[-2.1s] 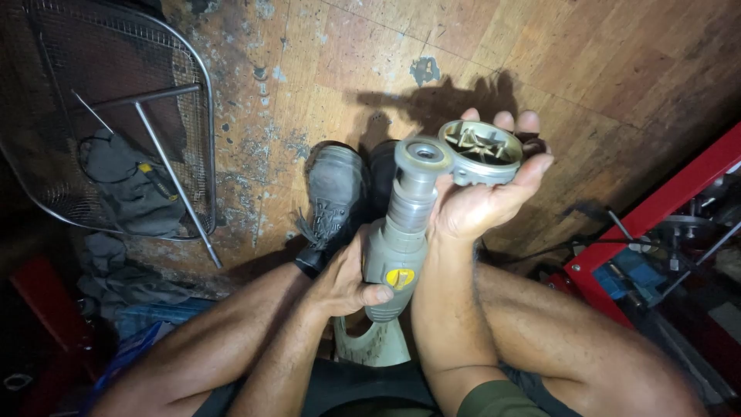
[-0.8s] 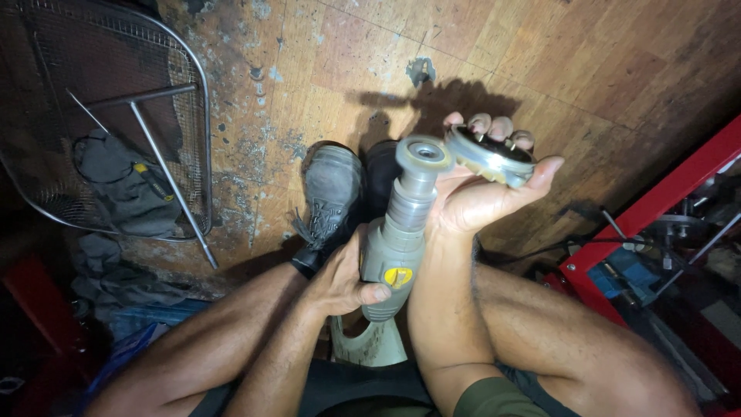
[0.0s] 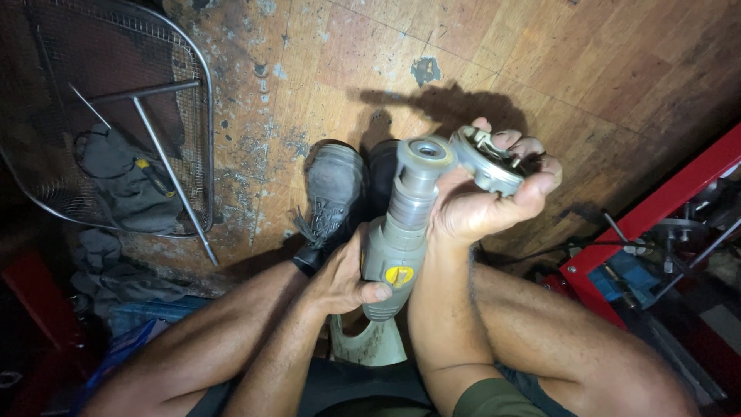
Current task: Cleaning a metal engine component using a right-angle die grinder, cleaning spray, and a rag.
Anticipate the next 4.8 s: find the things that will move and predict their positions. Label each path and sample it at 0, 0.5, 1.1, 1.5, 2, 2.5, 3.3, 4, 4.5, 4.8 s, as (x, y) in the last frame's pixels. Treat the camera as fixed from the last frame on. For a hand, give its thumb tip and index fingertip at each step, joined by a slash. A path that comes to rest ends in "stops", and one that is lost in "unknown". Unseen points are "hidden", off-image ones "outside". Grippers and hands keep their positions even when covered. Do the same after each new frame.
round finned metal engine cover: (486, 160) (477, 149) (484, 155) (475, 150) (469, 148) (472, 149) (488, 157) (479, 144) (497, 155) (496, 146)
right hand: (554, 174)/(538, 162) (539, 160)/(536, 160) (552, 161)/(519, 153) (530, 149)/(515, 155) (524, 149)/(516, 154) (525, 149)/(526, 152) (546, 159)/(553, 183) (542, 146)/(516, 132) (566, 163)/(535, 134) (560, 149)/(520, 145)

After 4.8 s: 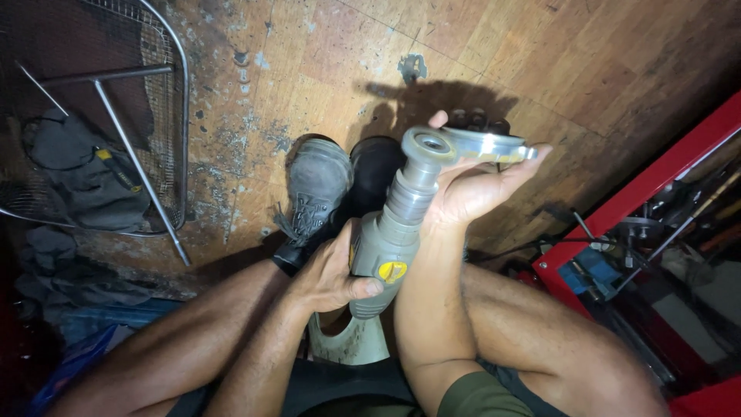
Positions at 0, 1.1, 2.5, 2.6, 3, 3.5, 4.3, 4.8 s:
round finned metal engine cover: (487, 146) (493, 156) (506, 157) (505, 159) (492, 163) (491, 154) (478, 168) (485, 167)
right hand: (548, 151)/(511, 146) (547, 169)/(501, 143) (556, 179)/(519, 148) (554, 186)/(523, 152) (537, 191)/(500, 183) (533, 180)/(505, 175) (512, 202)/(494, 194) (524, 199)/(506, 191)

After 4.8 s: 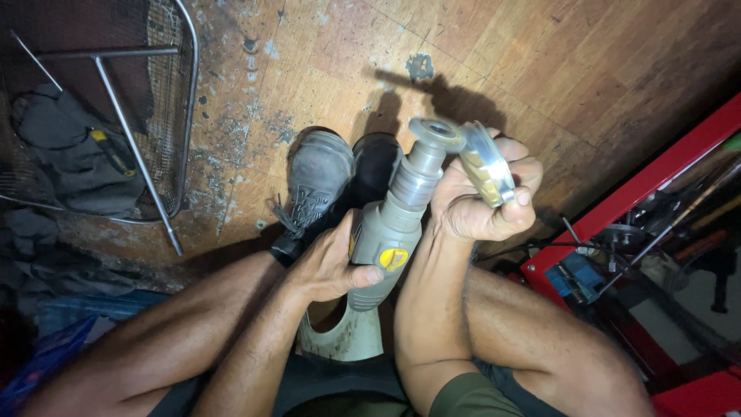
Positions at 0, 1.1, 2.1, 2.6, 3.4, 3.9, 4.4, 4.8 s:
round finned metal engine cover: (487, 163) (504, 163) (506, 148) (505, 150) (518, 150) (520, 145) (515, 140) (518, 148)
left hand: (384, 277)/(375, 220) (383, 278)/(371, 216) (384, 280)/(368, 213) (378, 277)/(369, 222) (391, 278)/(364, 208) stops
right hand: (525, 194)/(506, 188) (564, 188)/(538, 173) (569, 149)/(552, 137) (571, 150)/(548, 136) (576, 151)/(544, 139) (565, 141)/(538, 133) (569, 144)/(534, 128) (577, 186)/(551, 134)

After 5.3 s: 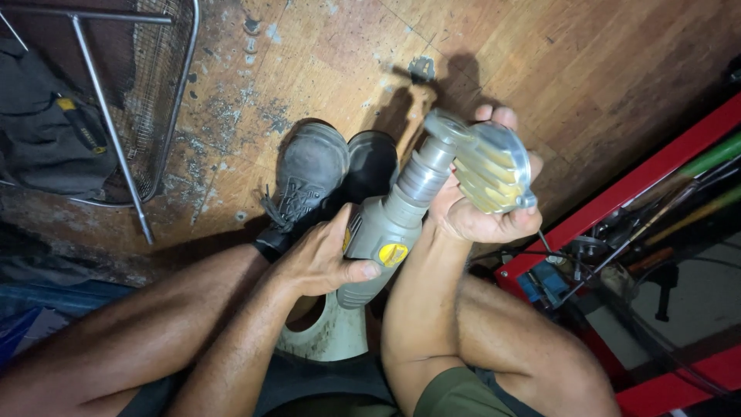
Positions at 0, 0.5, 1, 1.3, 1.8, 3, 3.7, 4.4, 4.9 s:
grey power drill with wire wheel: (399, 213) (401, 215) (400, 216) (399, 213) (398, 212) (397, 207) (388, 193) (341, 181) (342, 173)
round finned metal engine cover: (494, 168) (481, 161) (476, 157) (476, 155) (476, 159) (487, 156) (514, 173) (504, 265) (497, 247)
left hand: (385, 272)/(357, 204) (388, 277)/(359, 205) (390, 278)/(360, 206) (385, 275)/(361, 206) (386, 276)/(356, 204) (384, 269)/(354, 199) (379, 248)/(355, 184) (336, 225)/(319, 185) (335, 214)/(316, 177)
right hand: (531, 209)/(517, 169) (509, 193)/(503, 163) (492, 187)/(481, 173) (489, 183)/(479, 167) (509, 190)/(485, 176) (529, 187)/(503, 175) (591, 193)/(563, 132) (560, 285)/(522, 243) (555, 266)/(506, 226)

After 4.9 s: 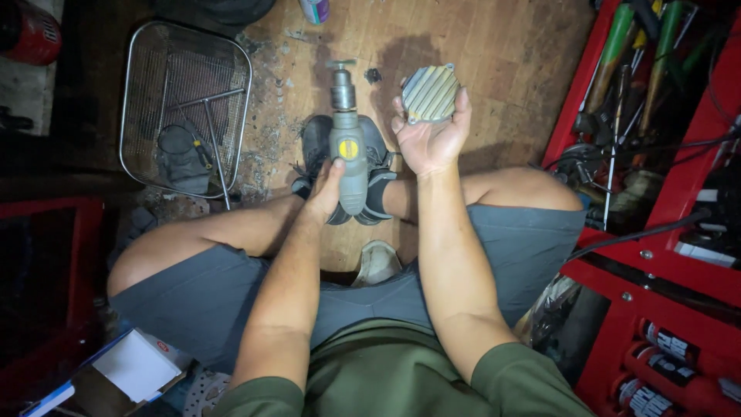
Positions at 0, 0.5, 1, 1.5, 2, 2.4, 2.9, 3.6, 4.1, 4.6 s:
grey power drill with wire wheel: (347, 137) (373, 135) (380, 139) (383, 138) (383, 138) (384, 136) (384, 135) (383, 135) (378, 126) (381, 127)
round finned metal engine cover: (431, 94) (433, 58) (422, 27) (425, 29) (426, 24) (412, 29) (426, 31) (423, 21) (423, 58) (426, 70)
left hand: (345, 157)/(335, 157) (359, 163)/(348, 151) (365, 162)/(349, 154) (368, 162)/(349, 156) (366, 162)/(348, 155) (366, 159)/(349, 154) (366, 158)/(349, 153) (366, 158)/(349, 153) (360, 153)/(347, 148) (362, 148)/(346, 145)
right hand: (471, 88)/(427, 76) (469, 49)/(443, 36) (448, 23)/(433, 0) (451, 22)/(437, 8) (452, 15)/outside (439, 13)/(417, 2) (457, 21)/outside (452, 11)/outside (447, 40)/(424, 25) (437, 46)/(425, 51)

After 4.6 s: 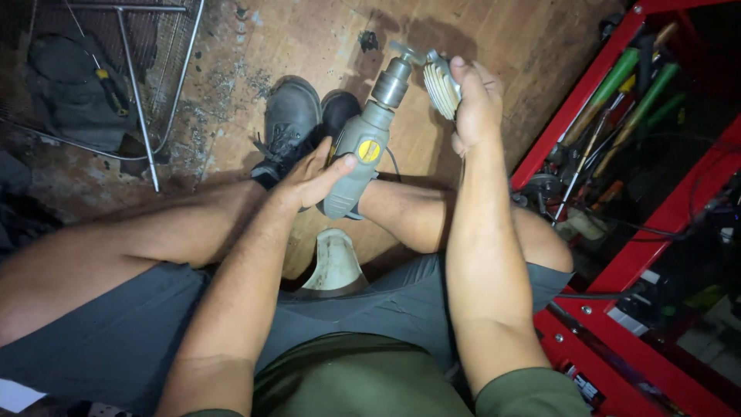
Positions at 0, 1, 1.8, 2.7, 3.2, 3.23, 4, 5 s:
grey power drill with wire wheel: (370, 133) (372, 132) (369, 130) (373, 127) (361, 115) (360, 114) (363, 127) (369, 121)
round finned metal engine cover: (441, 88) (431, 92) (422, 81) (440, 83) (456, 93) (456, 95) (438, 54) (437, 55)
left hand: (350, 159)/(325, 141) (350, 160)/(327, 140) (355, 155)/(329, 142) (352, 153)/(327, 141) (346, 141)/(322, 130) (344, 142)/(321, 130) (346, 157)/(319, 138) (356, 154)/(324, 136)
right hand: (460, 66)/(444, 65) (459, 70)/(435, 61) (445, 64)/(432, 74) (467, 59)/(457, 66) (440, 104)/(453, 90) (442, 103)/(454, 90) (432, 77)/(439, 56) (432, 70)/(435, 57)

